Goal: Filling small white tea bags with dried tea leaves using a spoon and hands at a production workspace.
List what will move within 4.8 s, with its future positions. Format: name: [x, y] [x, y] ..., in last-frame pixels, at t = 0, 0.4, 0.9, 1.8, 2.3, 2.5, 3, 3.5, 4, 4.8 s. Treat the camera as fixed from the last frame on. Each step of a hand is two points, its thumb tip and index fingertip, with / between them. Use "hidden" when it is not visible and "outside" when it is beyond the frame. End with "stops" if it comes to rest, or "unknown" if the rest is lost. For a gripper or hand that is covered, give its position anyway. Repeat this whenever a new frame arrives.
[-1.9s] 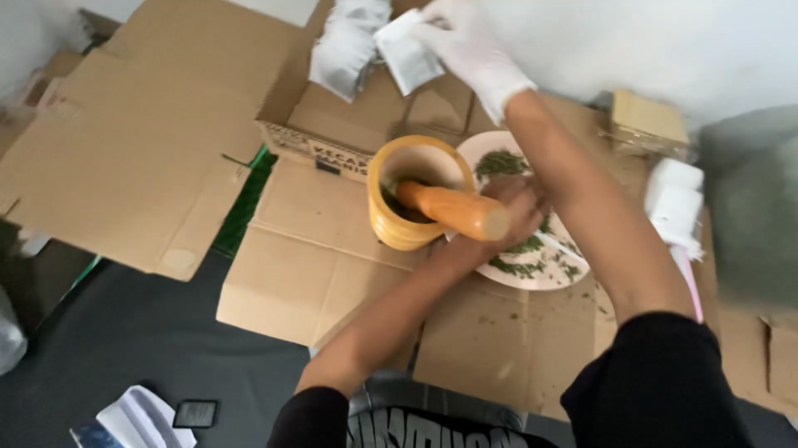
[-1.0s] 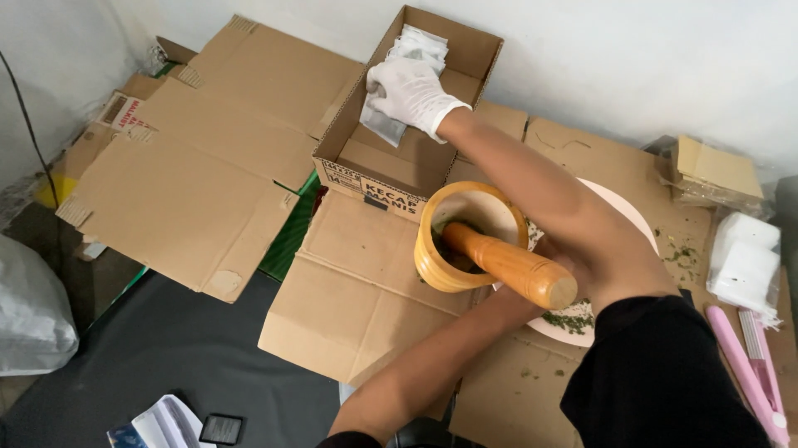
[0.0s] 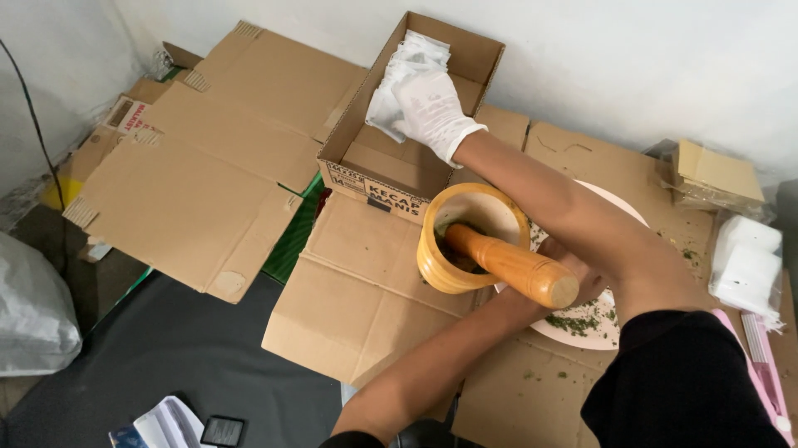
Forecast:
filled white tea bag: [385, 115] [385, 117] [383, 118] [387, 118] [421, 128] stops
left hand: [597, 263]/[580, 263] [480, 294]/[471, 290] [474, 322]/[468, 314] [585, 270]/[582, 256] [600, 272]/[600, 255] [597, 267]/[588, 266] [566, 232]/[572, 218] [554, 222]/[565, 213] [581, 232]/[584, 223] [632, 258]/[639, 249]
right hand: [397, 125]/[412, 104] [396, 132]/[411, 111] [383, 146]/[398, 111] [405, 139]/[394, 86] [409, 135]/[409, 76] [435, 98]/[448, 68] [586, 207]/[587, 199] [695, 251]/[691, 249] [696, 260]/[697, 239] [774, 304]/[779, 307]

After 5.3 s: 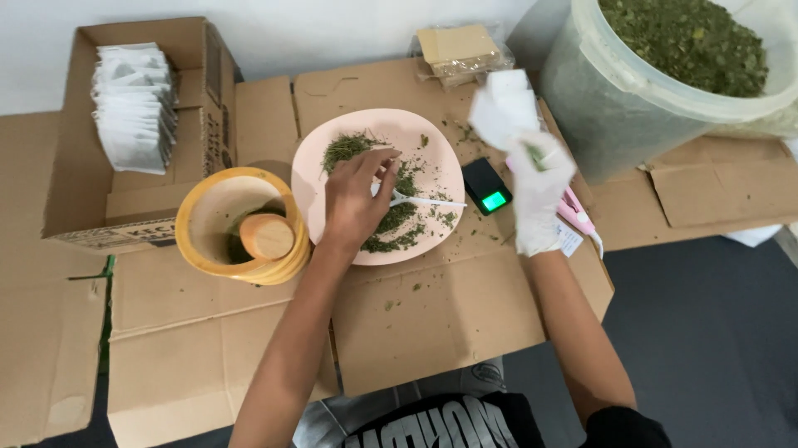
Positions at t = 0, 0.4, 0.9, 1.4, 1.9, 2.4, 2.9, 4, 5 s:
white tea bag pouch: [494, 122] [377, 141] [387, 146] [399, 175] [391, 180] [394, 174] [392, 168] [408, 157] [379, 167]
left hand: [395, 163]/[398, 151] [379, 156]/[382, 143] [386, 164]/[390, 159] [400, 176]/[398, 175] [393, 162]/[394, 170] [393, 169]/[391, 169] [402, 177]/[398, 171] [413, 178]/[408, 189] [395, 175]/[382, 148]
right hand: [510, 147]/[512, 140] [390, 158]/[388, 147] [398, 165]/[402, 155] [404, 165]/[400, 149] [396, 192]/[386, 153] [412, 166]/[409, 161] [412, 165]/[411, 159] [416, 161]/[431, 163] [409, 168]/[417, 159]

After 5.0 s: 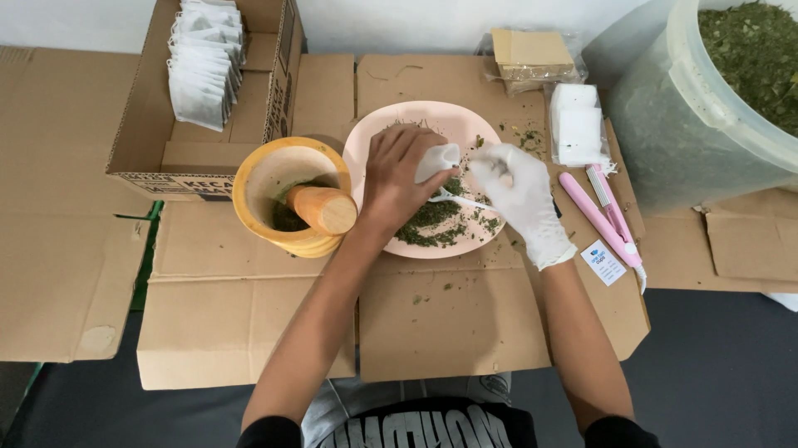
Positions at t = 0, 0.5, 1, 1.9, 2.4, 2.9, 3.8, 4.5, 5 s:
white tea bag pouch: [438, 161] [428, 153] [424, 150] [427, 152] [431, 155] [440, 163] [430, 155] [402, 132] [403, 133]
white plastic spoon: [459, 199] [459, 199] [456, 198] [446, 222] [466, 193] [506, 153] [493, 145] [413, 214] [416, 235]
left hand: [451, 172]/[445, 142] [448, 162]/[433, 133] [449, 156]/[426, 131] [450, 159]/[428, 129] [452, 167]/[436, 133] [456, 179]/[446, 144] [449, 166]/[429, 134] [428, 134]/[396, 109] [428, 134]/[396, 109]
right hand: [468, 167]/[477, 159] [464, 196]/[471, 193] [491, 207]/[497, 214] [471, 226]/[479, 228] [488, 193]/[490, 194] [540, 147]/[538, 151] [531, 142]/[530, 150] [442, 194]/[426, 197] [456, 242]/[444, 237]

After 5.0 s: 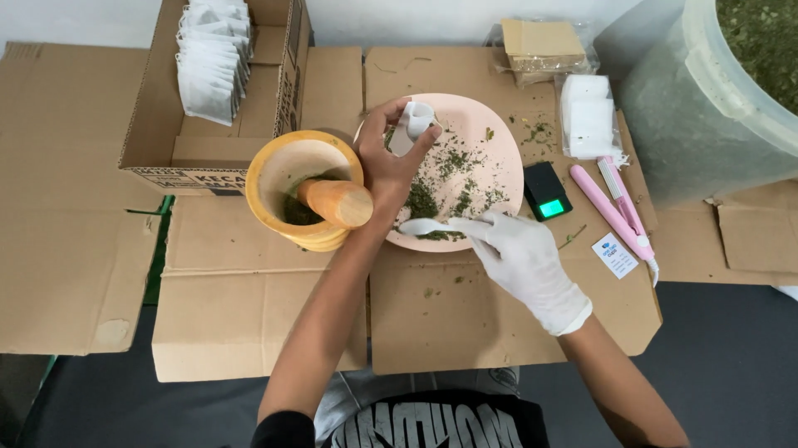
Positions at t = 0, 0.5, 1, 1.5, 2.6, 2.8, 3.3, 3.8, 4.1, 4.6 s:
white tea bag pouch: [413, 124] [416, 125] [414, 126] [414, 125] [439, 147] [448, 154] [457, 160] [428, 136] [413, 127] [415, 126]
white plastic spoon: [436, 227] [438, 216] [443, 195] [464, 193] [521, 161] [530, 145] [505, 145] [509, 144] [434, 224] [440, 177]
left hand: [439, 125]/[406, 100] [440, 128]/[408, 102] [440, 128]/[407, 102] [439, 127]/[408, 101] [464, 158]/[444, 122] [469, 169]/[456, 137] [474, 171]/[462, 136] [452, 141]/[424, 112] [436, 128]/[409, 104] [435, 126]/[410, 104]
right hand: [466, 234]/[455, 230] [463, 234]/[439, 221] [472, 186]/[463, 187] [490, 194]/[485, 194] [552, 160]/[541, 153] [575, 144]/[547, 134] [538, 142]/[546, 148] [541, 158]/[530, 159] [460, 235]/[464, 240] [458, 170]/[450, 172]

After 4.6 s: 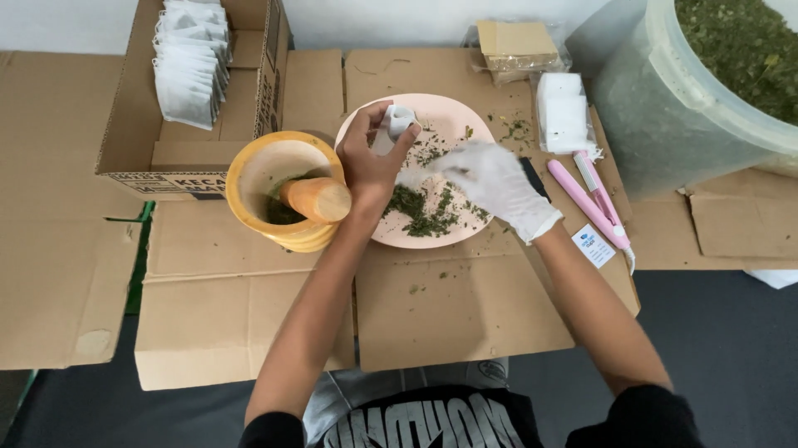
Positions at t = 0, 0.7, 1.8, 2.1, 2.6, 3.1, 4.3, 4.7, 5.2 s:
white tea bag pouch: [395, 126] [394, 127] [408, 137] [425, 148] [433, 159] [429, 153] [399, 131] stops
white plastic spoon: [421, 175] [435, 184] [476, 168] [503, 135] [480, 139] [469, 130] [453, 174] [418, 191] [452, 179]
left hand: [415, 126]/[389, 105] [417, 127]/[389, 106] [432, 142]/[408, 117] [448, 157]/[426, 125] [452, 169]/[442, 138] [450, 161]/[435, 132] [421, 135]/[397, 115] stops
right hand: [439, 168]/[432, 170] [452, 169]/[442, 171] [496, 165]/[492, 162] [538, 131]/[531, 125] [515, 122]/[502, 130] [518, 120]/[512, 155] [475, 181]/[476, 182] [435, 177]/[437, 180] [474, 171]/[474, 174]

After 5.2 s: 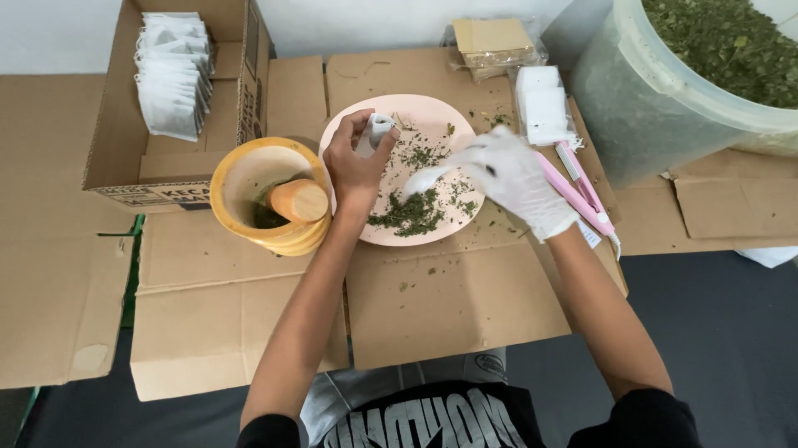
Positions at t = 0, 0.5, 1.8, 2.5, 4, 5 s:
white tea bag pouch: [375, 132] [374, 133] [393, 144] [384, 136] [370, 128] [375, 130]
white plastic spoon: [433, 175] [439, 207] [441, 117] [444, 112] [443, 161] [434, 186]
left hand: [396, 132]/[371, 115] [395, 129]/[371, 114] [418, 148]/[398, 119] [408, 136]/[384, 113] [390, 125]/[366, 106] [394, 128]/[371, 106]
right hand: [454, 167]/[455, 170] [464, 208]/[468, 209] [476, 93]/[464, 101] [471, 112]/[466, 115] [468, 166]/[463, 165] [454, 194]/[448, 182]

